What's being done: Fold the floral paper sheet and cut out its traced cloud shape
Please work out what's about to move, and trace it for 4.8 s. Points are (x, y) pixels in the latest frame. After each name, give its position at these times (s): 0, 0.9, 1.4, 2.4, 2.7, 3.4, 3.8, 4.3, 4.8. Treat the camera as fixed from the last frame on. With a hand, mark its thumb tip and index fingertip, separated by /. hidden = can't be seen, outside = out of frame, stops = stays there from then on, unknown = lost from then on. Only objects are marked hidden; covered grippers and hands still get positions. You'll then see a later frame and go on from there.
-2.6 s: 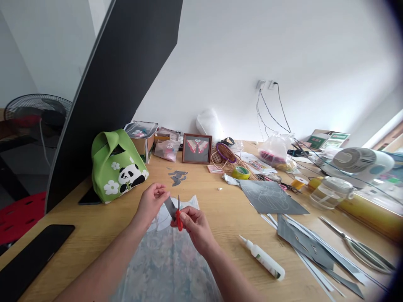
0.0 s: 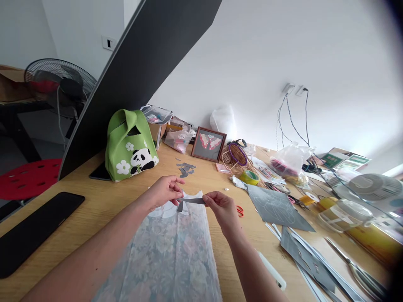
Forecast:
long tapered grey paper template: (194, 200) (179, 243) stops
short tapered grey paper template: (180, 206) (180, 206) (180, 206) (181, 202) (181, 202) (201, 201) (201, 209) (205, 208) (202, 207)
left hand: (187, 195)/(186, 184) (170, 220)/(185, 217) (171, 204)/(178, 204) (174, 198)/(177, 197) (174, 198)/(176, 197) (193, 210)/(193, 198) (200, 205)/(198, 207) (196, 196)/(194, 195) (187, 194)/(188, 189)
right hand: (202, 195)/(204, 201) (194, 228)/(193, 226) (186, 188)/(188, 191) (181, 187)/(183, 190) (180, 182)/(181, 186) (201, 195)/(202, 198) (199, 193)/(199, 196) (197, 205)/(190, 208) (196, 207)/(198, 209)

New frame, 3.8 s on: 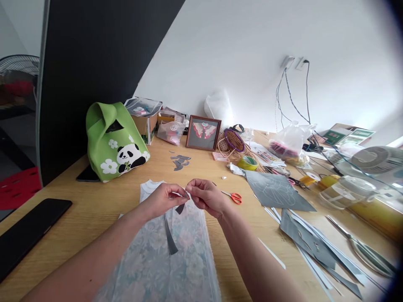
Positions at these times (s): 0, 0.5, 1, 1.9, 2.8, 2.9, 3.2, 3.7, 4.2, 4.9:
short tapered grey paper template: (181, 207) (185, 204) (192, 199) (193, 192) (194, 192) (194, 192) (194, 193) (193, 193) stops
left hand: (190, 199)/(189, 200) (183, 190)/(182, 189) (179, 188)/(180, 182) (188, 213)/(194, 206) (192, 217)/(196, 211) (192, 218)/(197, 212) (193, 219)/(197, 214) (193, 220)/(197, 213) stops
right hand: (188, 186)/(189, 190) (186, 200)/(180, 203) (190, 200)/(193, 202) (195, 202)/(193, 202) (203, 196)/(198, 197) (203, 196)/(198, 197) (203, 195)/(199, 196) (202, 199)/(192, 194) (197, 205)/(188, 194) (198, 205)/(188, 193)

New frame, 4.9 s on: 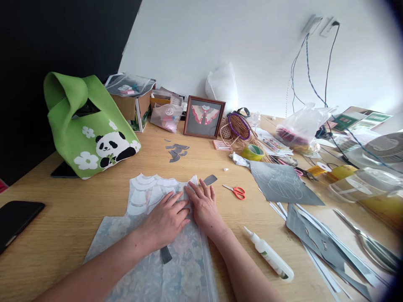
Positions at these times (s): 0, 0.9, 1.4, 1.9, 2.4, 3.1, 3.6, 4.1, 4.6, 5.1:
long tapered grey paper template: (166, 254) (166, 254) (166, 254) (166, 254) (166, 254) (166, 254) (166, 254) (166, 254) (157, 249) (155, 248)
left hand: (189, 219)/(190, 212) (188, 219)/(190, 213) (187, 220)/(190, 213) (186, 217)/(189, 212) (187, 213)/(188, 210) (166, 185)/(171, 177) (161, 179)/(164, 171) (127, 154)/(125, 143) (121, 152)/(118, 139) (114, 151)/(113, 139)
right hand: (196, 203)/(185, 189) (202, 193)/(195, 180) (209, 189)/(206, 179) (206, 189)/(203, 179) (196, 199)/(186, 185) (188, 201)/(186, 185) (189, 199)/(188, 186) (165, 240)/(171, 237) (171, 246)/(172, 247) (167, 253)/(168, 253)

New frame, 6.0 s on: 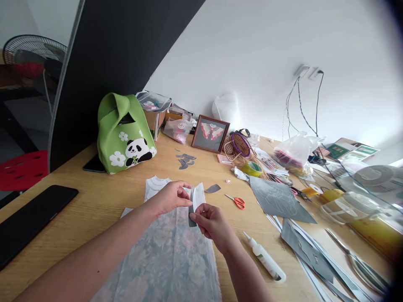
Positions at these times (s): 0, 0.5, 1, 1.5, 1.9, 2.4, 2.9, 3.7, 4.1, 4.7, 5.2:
long tapered grey paper template: (191, 214) (192, 199) (207, 186) (209, 188) (211, 186) (210, 187) (209, 190) (213, 187) stops
left hand: (194, 205)/(194, 189) (193, 195)/(191, 187) (194, 210)/(199, 208) (199, 222)/(201, 213) (197, 217)/(197, 210) (197, 213)/(197, 210) (198, 216)/(197, 211) (198, 220)/(199, 212) stops
right hand: (189, 214)/(196, 218) (194, 207)/(196, 209) (216, 195)/(215, 195) (219, 197)/(212, 197) (220, 195)/(216, 195) (219, 197)/(215, 196) (215, 200)/(210, 201) (221, 197)/(215, 197) stops

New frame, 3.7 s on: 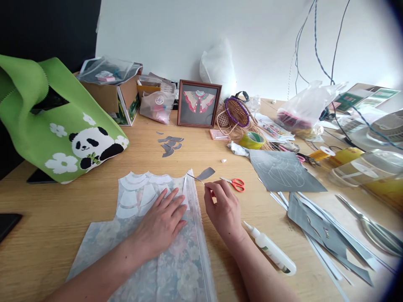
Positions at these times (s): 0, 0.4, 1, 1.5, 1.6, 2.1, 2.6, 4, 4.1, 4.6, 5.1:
long tapered grey paper template: (198, 180) (199, 180) (199, 180) (199, 181) (199, 181) (199, 181) (198, 180) (186, 191) (185, 192) (184, 198) (185, 200)
right hand: (211, 189)/(205, 190) (212, 189)/(205, 189) (212, 188)/(205, 189) (212, 189)/(205, 189) (212, 189)/(205, 189) (211, 189)/(205, 190) (211, 188)/(205, 189) (191, 203)/(183, 201) (187, 204)/(181, 201) (191, 199)/(184, 193) (192, 200)/(185, 194)

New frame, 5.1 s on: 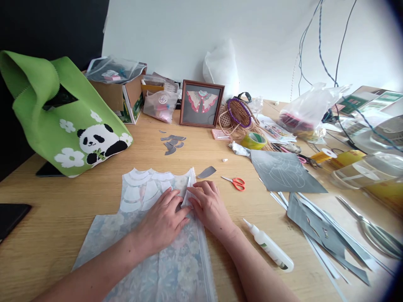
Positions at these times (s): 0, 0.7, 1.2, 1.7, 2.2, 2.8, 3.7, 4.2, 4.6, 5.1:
left hand: (186, 217)/(190, 209) (183, 211)/(188, 206) (183, 211)/(188, 207) (181, 210)/(186, 207) (182, 212)/(187, 206) (187, 223)/(186, 206) (186, 223)/(186, 206) (181, 215)/(185, 206) (164, 216)/(183, 205) (166, 215)/(183, 207)

